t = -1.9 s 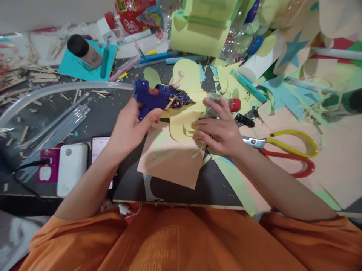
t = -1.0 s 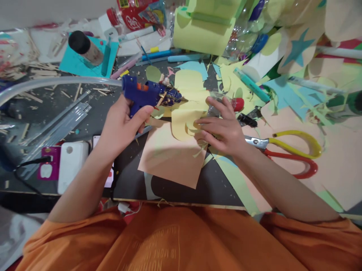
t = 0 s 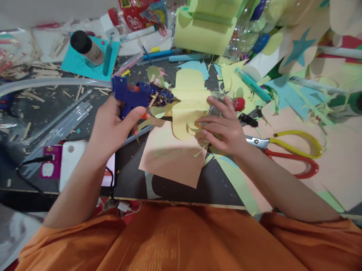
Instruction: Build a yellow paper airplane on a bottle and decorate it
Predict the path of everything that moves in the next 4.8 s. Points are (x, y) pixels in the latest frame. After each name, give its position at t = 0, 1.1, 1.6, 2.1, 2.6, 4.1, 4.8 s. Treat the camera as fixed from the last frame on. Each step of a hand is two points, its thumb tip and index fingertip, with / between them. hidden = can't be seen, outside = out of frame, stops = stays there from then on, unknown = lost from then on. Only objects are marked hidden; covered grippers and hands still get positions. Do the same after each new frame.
blue hot glue gun: (135, 96) (121, 103) stops
light green paper strip: hidden (193, 128) (196, 129) (208, 109) (227, 78) (237, 70) (194, 99)
left hand: (145, 107)/(137, 104) (96, 104)/(90, 96) (179, 126)/(180, 104) (180, 130)/(180, 107) stops

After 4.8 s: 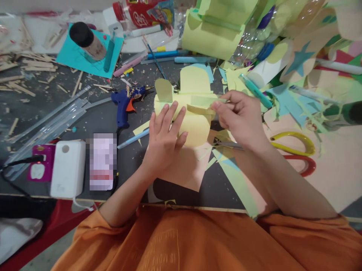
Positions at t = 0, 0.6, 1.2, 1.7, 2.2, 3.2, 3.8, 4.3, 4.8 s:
light green paper strip: (204, 102) (198, 108) (198, 108) (198, 107) (197, 107) (199, 108) (198, 114) stops
left hand: (185, 132)/(185, 109) (188, 134)/(188, 110) (187, 134)/(188, 110) (188, 134)/(187, 110) (188, 133)/(188, 110) (189, 135)/(187, 111) (194, 138)/(195, 114) (194, 138)/(192, 114) (192, 137)/(187, 114)
right hand: (207, 99)/(218, 113) (195, 107)/(209, 117) (208, 107)/(219, 114) (209, 106)/(215, 116) (210, 107)/(210, 114) unknown

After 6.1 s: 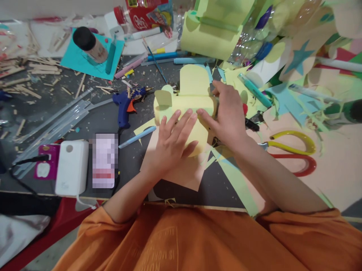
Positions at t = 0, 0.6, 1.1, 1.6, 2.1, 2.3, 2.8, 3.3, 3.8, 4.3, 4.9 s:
yellow paper bottle airplane: (195, 106) (194, 105) (193, 105) (193, 107) (194, 107) (193, 106) (194, 106) (194, 106) (195, 106) (194, 106) (195, 95)
light green paper strip: (197, 113) (197, 111) (197, 111) (196, 114) (197, 114) (196, 114) (196, 113) (196, 113) (197, 113) (197, 112) (198, 100)
left hand: (197, 144)/(195, 113) (197, 146)/(193, 113) (197, 145)/(191, 112) (193, 140)/(192, 114) (191, 138)/(192, 114) (193, 139)/(192, 113) (192, 140)/(187, 109) (193, 139)/(192, 114) (195, 140)/(190, 112) (195, 140)/(189, 111) (144, 131)/(144, 126)
right hand: (194, 111)/(204, 86) (201, 110)/(206, 81) (207, 108)/(207, 83) (197, 111)/(205, 83) (198, 109)/(208, 81) (195, 110)/(207, 82) (202, 105)/(212, 77) (196, 109)/(215, 70) (199, 109)/(215, 72) (202, 111)/(212, 74) (217, 110)/(212, 86)

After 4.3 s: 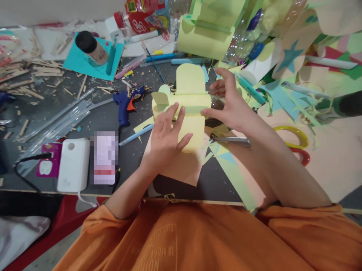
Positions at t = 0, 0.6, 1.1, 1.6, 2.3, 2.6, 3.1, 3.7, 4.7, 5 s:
yellow paper bottle airplane: (191, 104) (192, 93) (190, 94) (190, 96) stops
light green paper strip: (194, 109) (195, 98) (193, 101) (193, 104) stops
light blue marker: (137, 135) (140, 133) (142, 128) (184, 127) (211, 137) (217, 133) (222, 121) (229, 120) (202, 130) (202, 130)
left hand: (192, 136)/(186, 109) (144, 128)/(144, 124) (143, 130)/(140, 131) (177, 133)/(180, 130) (197, 147)/(199, 143) (174, 136)/(168, 132) (178, 127)/(179, 120) (187, 121)/(194, 116) (190, 139)/(188, 129) (189, 139)/(188, 130)
right hand: (199, 109)/(207, 73) (214, 108)/(207, 85) (214, 107)/(216, 75) (224, 123)/(221, 118) (197, 139)/(190, 138) (211, 129)/(201, 129) (219, 115)/(209, 121) (221, 119)/(214, 120) (188, 127)/(187, 130) (185, 128)/(186, 130)

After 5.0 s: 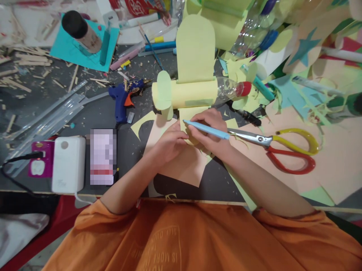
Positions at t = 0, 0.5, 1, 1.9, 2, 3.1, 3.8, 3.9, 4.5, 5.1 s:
light blue marker: (206, 129) (207, 129) (212, 128) (225, 126) (226, 126) (230, 130) (231, 131) (230, 131) (224, 137) (212, 149)
left hand: (192, 137)/(191, 128) (192, 138)/(197, 120) (192, 138)/(196, 121) (194, 138)/(201, 119) (195, 137)/(201, 119) (190, 137)/(197, 123) unknown
right hand: (188, 125)/(189, 128) (190, 125)/(192, 129) (196, 124)/(199, 129) (207, 121)/(211, 128) (207, 121)/(212, 128) (216, 123)/(214, 124) (217, 123)/(213, 125) (216, 124)/(213, 125) (209, 132)/(208, 135) (196, 145)/(195, 149)

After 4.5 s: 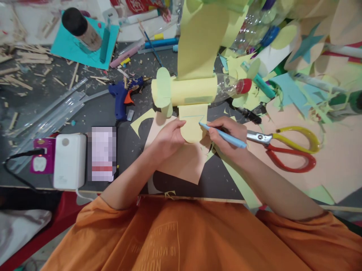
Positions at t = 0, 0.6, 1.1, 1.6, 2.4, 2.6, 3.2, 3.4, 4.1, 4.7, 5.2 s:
light blue marker: (223, 135) (211, 147) (225, 121) (217, 120) (216, 124) (216, 126) (215, 130) (214, 133) (221, 128) (218, 119) (221, 124)
left hand: (185, 121)/(193, 121) (187, 118)/(195, 120) (189, 125)/(195, 117) (189, 125)/(197, 110) (188, 125)/(196, 110) (188, 124)/(197, 106) (187, 122)/(195, 103) (187, 123)/(196, 104) (189, 122)/(198, 106) stops
right hand: (208, 130)/(207, 133) (195, 143)/(194, 146) (216, 122)/(210, 116) (210, 120)/(206, 115) (209, 122)/(203, 122) (209, 124)/(203, 124) (207, 128)/(201, 131) (206, 131)/(200, 134) (213, 124)/(206, 126) (211, 118)/(206, 116) (214, 121)/(208, 124)

